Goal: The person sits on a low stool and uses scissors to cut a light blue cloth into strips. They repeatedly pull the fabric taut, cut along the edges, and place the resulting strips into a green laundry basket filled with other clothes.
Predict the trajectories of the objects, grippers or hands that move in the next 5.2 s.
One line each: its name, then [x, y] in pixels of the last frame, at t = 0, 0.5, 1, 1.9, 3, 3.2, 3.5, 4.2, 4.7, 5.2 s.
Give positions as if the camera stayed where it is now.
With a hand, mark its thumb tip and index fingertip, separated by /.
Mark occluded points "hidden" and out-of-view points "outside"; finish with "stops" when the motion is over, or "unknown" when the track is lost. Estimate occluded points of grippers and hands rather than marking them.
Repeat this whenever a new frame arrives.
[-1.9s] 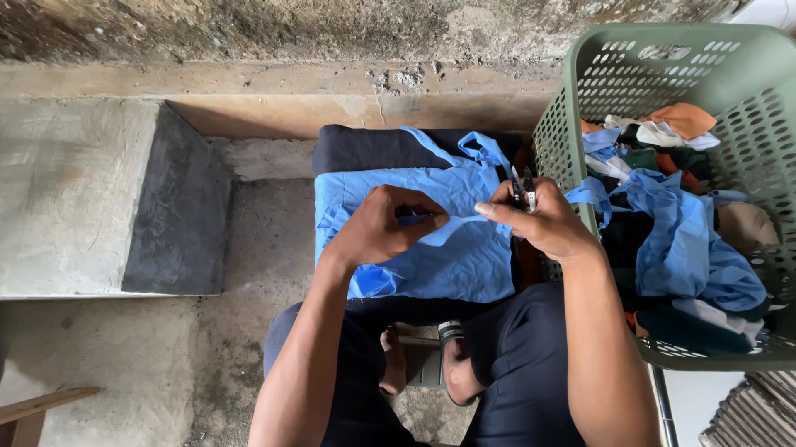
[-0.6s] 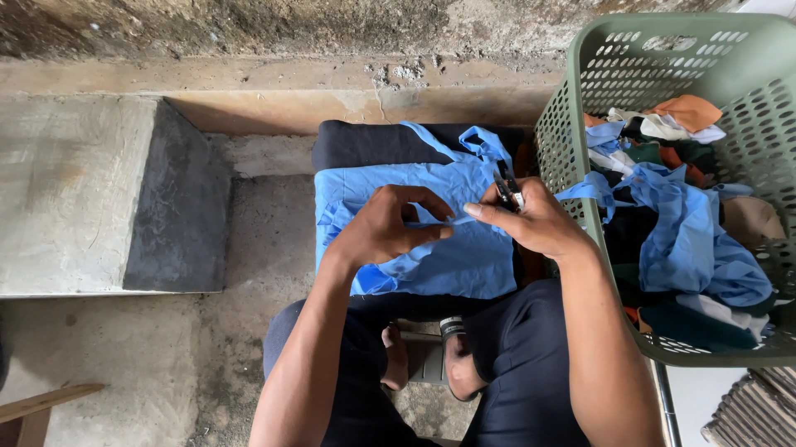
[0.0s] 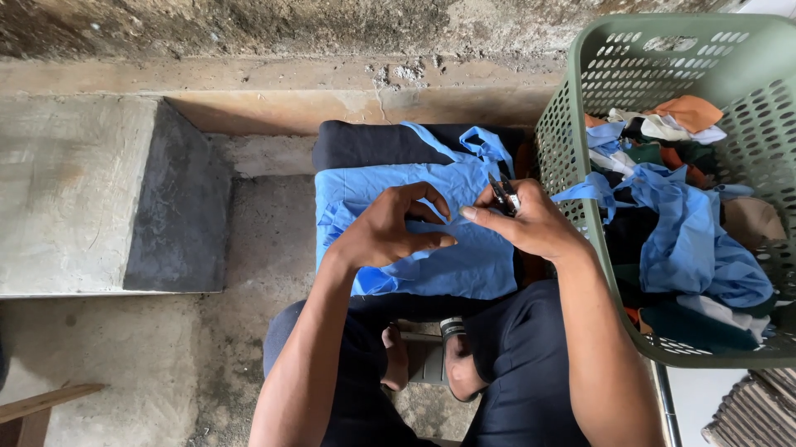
small black thread snips: [504, 194] [502, 198] [521, 186] [476, 207] [473, 208] [473, 209] [473, 208] [526, 191] [539, 183] outside
light blue cloth with dark blue patch: [388, 267] [391, 271] [381, 270] [386, 266] [386, 267] [386, 267] [386, 267] [383, 266] [375, 245] [377, 252]
narrow light blue cloth strip: hidden hidden hidden hidden hidden hidden hidden hidden [450, 167] [464, 77]
left hand: [450, 244]/[453, 217] [458, 250]/[467, 229] [455, 243]/[463, 211] [465, 231]/[468, 193] [466, 230]/[469, 195] [467, 232]/[470, 197] [467, 231]/[471, 196] [459, 230]/[463, 191] [402, 191]/[383, 144] [403, 186]/[397, 146]
right hand: [464, 212]/[473, 218] [465, 218]/[470, 223] [527, 168]/[489, 177] [477, 209]/[491, 246] [474, 209]/[498, 249] [475, 210]/[502, 251] [475, 210]/[508, 251] [523, 206]/[510, 205] [518, 187]/[514, 184] outside

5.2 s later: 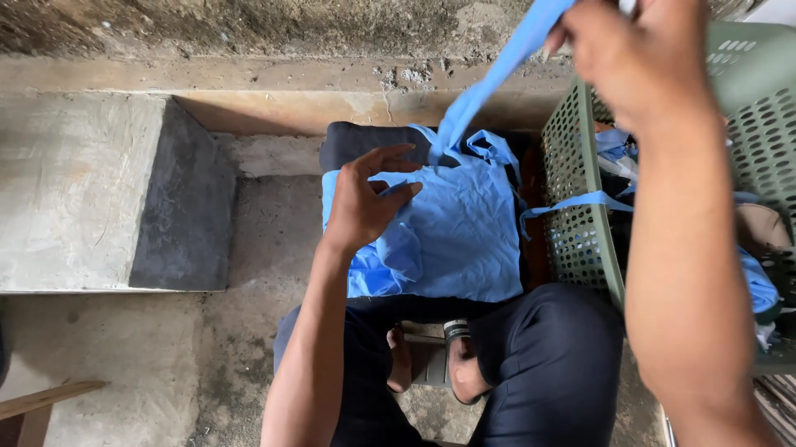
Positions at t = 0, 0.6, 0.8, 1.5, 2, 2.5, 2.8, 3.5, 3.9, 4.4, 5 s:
small black thread snips: [626, 6] [542, 81] [533, 94] [477, 150] [492, 164] [612, 125] [710, 127] [498, 182] [620, 134] [690, 136] [558, 149]
light blue cloth with dark blue patch: [391, 252] [388, 255] [389, 257] [391, 259] [401, 255] [445, 215] [476, 195] [438, 232] [487, 173] [489, 167] [426, 159]
narrow light blue cloth strip: [491, 81] [508, 117] [503, 126] [449, 144] stops
left hand: [418, 187]/[413, 148] [415, 186]/[412, 151] [417, 188]/[416, 155] [452, 196]/[426, 139] [463, 199]/[435, 150] [424, 217]/[412, 220] [404, 201]/[386, 207] [441, 208]/[416, 218] [375, 190]/[385, 161] [332, 172]/[347, 149] [381, 153]/[392, 158]
right hand: [565, 5]/[558, 2] [531, 105]/[527, 113] [524, 112]/[520, 124] [460, 145]/[437, 161] [452, 179]/[453, 182] [574, 112]/[571, 123] [685, 103]/[685, 117] [465, 193]/[460, 187] [567, 137]/[584, 139] [653, 125]/[664, 138] [518, 138]/[519, 140]

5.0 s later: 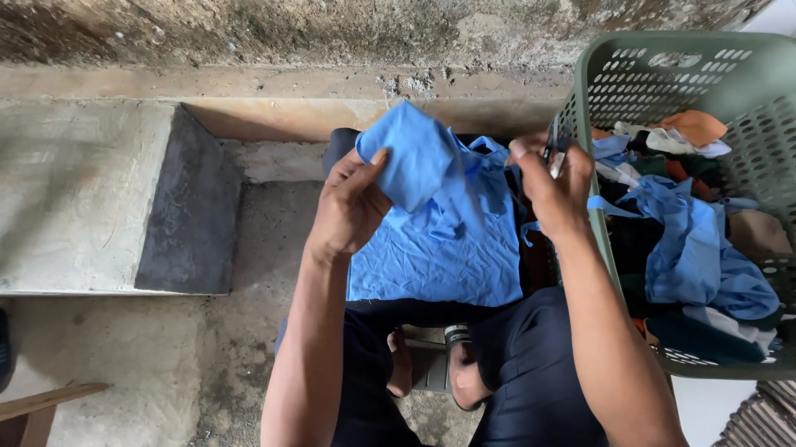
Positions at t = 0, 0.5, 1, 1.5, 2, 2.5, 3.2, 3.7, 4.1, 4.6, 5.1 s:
small black thread snips: [552, 151] [475, 195] [542, 174] [501, 187] [496, 181] [505, 172] [509, 184] [513, 187] [534, 176] [528, 180] [532, 188]
light blue cloth with dark blue patch: [423, 161] [402, 143] [410, 160] [405, 168] [412, 162] [435, 199] [440, 204] [444, 204] [434, 209] [440, 203] [407, 201]
left hand: [379, 155]/[390, 160] [391, 166]/[380, 126] [366, 145]/[334, 133] [402, 161]/[362, 130] [426, 181]/[378, 128] [414, 165]/[391, 205] [453, 216]/[459, 215] [444, 208]/[439, 202] [415, 180]/[406, 180] [376, 137]/[373, 147] [283, 122]/[285, 136]
right hand: [513, 141]/[514, 143] [429, 216]/[441, 202] [482, 169]/[496, 165] [447, 200]/[454, 199] [445, 190]/[447, 191] [465, 183]/[461, 184] [477, 205]/[471, 204] [477, 211]/[478, 207] [497, 199]/[500, 197] [495, 202]/[496, 199] [504, 218]/[491, 198]

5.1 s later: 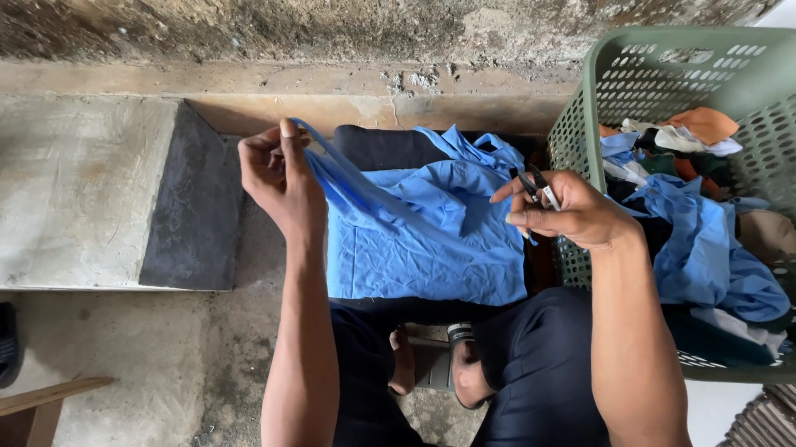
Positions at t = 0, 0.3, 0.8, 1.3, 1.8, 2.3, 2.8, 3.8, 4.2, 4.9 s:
small black thread snips: [537, 189] [526, 172] [499, 194] [513, 195] [526, 190] [550, 165] [560, 169] [527, 171] [536, 182] [524, 183]
light blue cloth with dark blue patch: [410, 201] [429, 209] [444, 218] [449, 206] [457, 209] [460, 210] [454, 191] [455, 251] [458, 255] [453, 258]
left hand: [285, 121]/[287, 135] [418, 178]/[410, 176] [449, 214]/[446, 211] [461, 238]/[461, 229] [459, 224]/[461, 227] [475, 270]/[450, 174] [413, 174]/[408, 179] [482, 225]/[490, 198] [493, 241]/[486, 224] [481, 245]/[477, 221]
right hand: [509, 219]/[496, 199] [487, 195]/[475, 171] [461, 218]/[460, 211] [484, 219]/[478, 218] [499, 217]/[494, 214] [521, 192]/[514, 183] [534, 145]/[527, 148] [502, 199]/[484, 177] [510, 212]/[491, 192] [499, 209]/[484, 190]

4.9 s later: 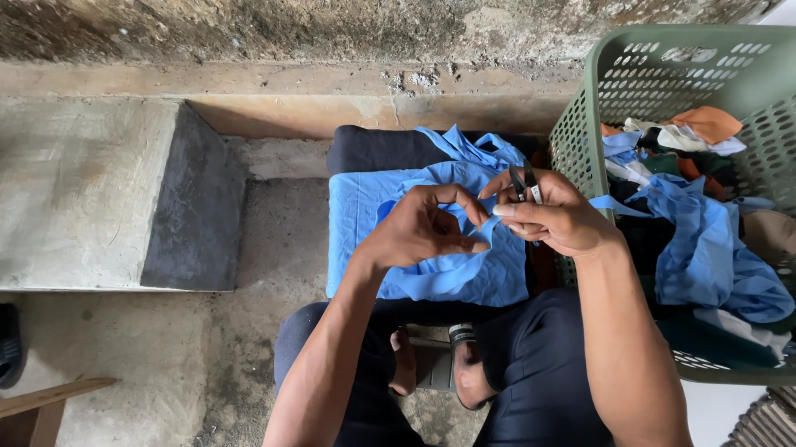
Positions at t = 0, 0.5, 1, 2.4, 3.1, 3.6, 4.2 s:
small black thread snips: [526, 185] [521, 185] [489, 193] [476, 194] [476, 194] [481, 195] [516, 176]
light blue cloth with dark blue patch: [454, 261] [450, 263] [436, 242] stops
left hand: [482, 248]/[479, 224] [485, 250]/[498, 217] [454, 208]/[457, 167] [468, 217]/[471, 176] [469, 218]/[472, 176] [468, 219]/[471, 177] [463, 232]/[466, 176]
right hand: [500, 211]/[486, 193] [496, 208]/[483, 192] [491, 184]/[502, 231] [481, 192]/[495, 229] [481, 192]/[501, 229] [481, 189]/[501, 227] [473, 183]/[479, 181]

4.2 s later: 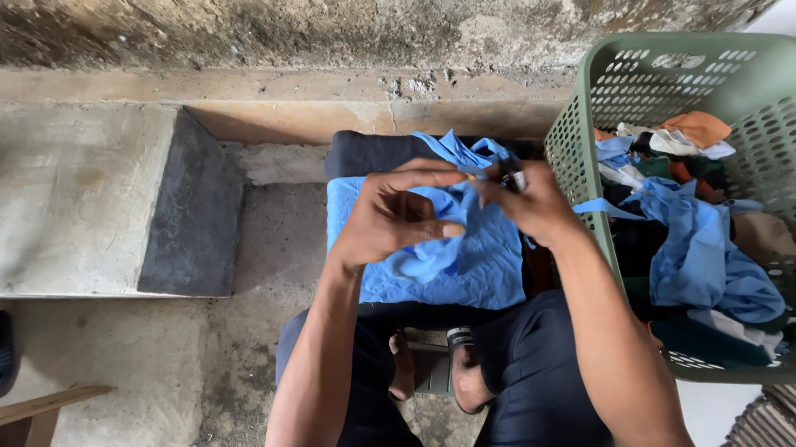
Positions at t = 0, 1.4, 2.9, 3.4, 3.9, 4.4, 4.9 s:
small black thread snips: [510, 178] [455, 164] [711, 16] outside outside [705, 45] [542, 153]
light blue cloth with dark blue patch: [435, 248] [399, 215] [493, 139] [523, 132] [548, 126] [534, 162] [433, 197]
left hand: [459, 232]/[461, 177] [386, 148]/[384, 129] [427, 175]/[428, 113] [307, 125]/[327, 126] [478, 233]/[459, 198] [424, 146]/[416, 159] [465, 123]/[456, 118]
right hand: [469, 184]/[475, 182] [420, 182]/[413, 171] outside/[669, 18] unknown

